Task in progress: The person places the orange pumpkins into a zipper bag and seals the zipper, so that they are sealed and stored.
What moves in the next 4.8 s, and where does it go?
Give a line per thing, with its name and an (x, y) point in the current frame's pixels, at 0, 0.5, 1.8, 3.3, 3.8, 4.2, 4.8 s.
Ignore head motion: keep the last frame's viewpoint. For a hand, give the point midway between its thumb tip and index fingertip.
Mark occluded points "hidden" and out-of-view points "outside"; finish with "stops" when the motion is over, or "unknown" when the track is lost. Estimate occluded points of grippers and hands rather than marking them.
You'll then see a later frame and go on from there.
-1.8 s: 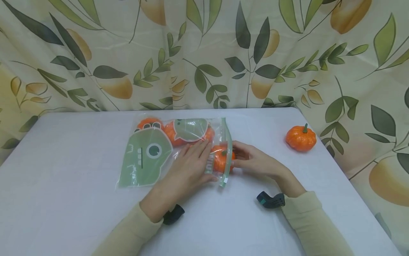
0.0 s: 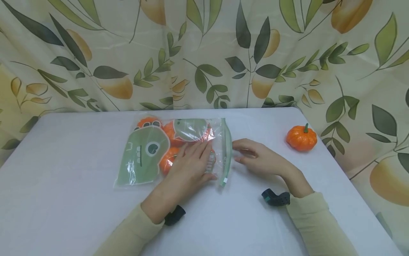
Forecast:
small orange pumpkin: (301, 139) (301, 139) (301, 138) (268, 142) (261, 149) (260, 150) (253, 156)
right hand: (238, 153) (261, 135) (305, 130) (267, 138) (259, 142) (261, 146) (255, 147)

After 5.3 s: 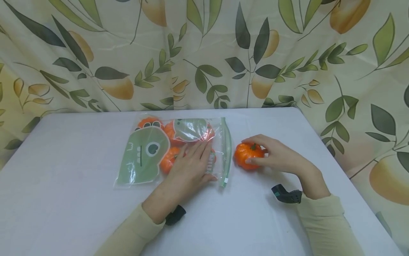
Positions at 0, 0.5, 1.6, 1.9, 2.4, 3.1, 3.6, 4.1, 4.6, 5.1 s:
small orange pumpkin: (249, 156) (242, 158) (231, 156) (230, 158) (223, 157) (218, 157) (214, 157) (200, 155) stops
right hand: (254, 152) (252, 154) (242, 153) (242, 155) (234, 155) (235, 156) (235, 158) (230, 162) (230, 163) (238, 153)

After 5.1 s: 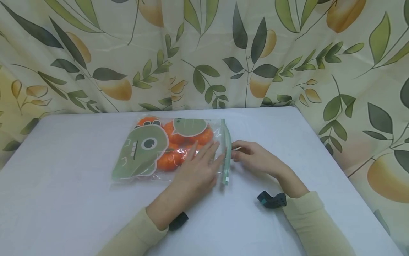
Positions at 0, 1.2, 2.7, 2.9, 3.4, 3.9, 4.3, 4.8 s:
clear zipper bag with green cartoon print: (173, 148) (176, 148) (176, 149) (177, 149) (179, 150) (181, 151) stops
left hand: (227, 164) (225, 166) (228, 171) (228, 171) (229, 173) (230, 177) stops
right hand: (236, 152) (233, 152) (235, 151) (235, 150) (235, 145) (234, 140) (234, 135) (232, 128)

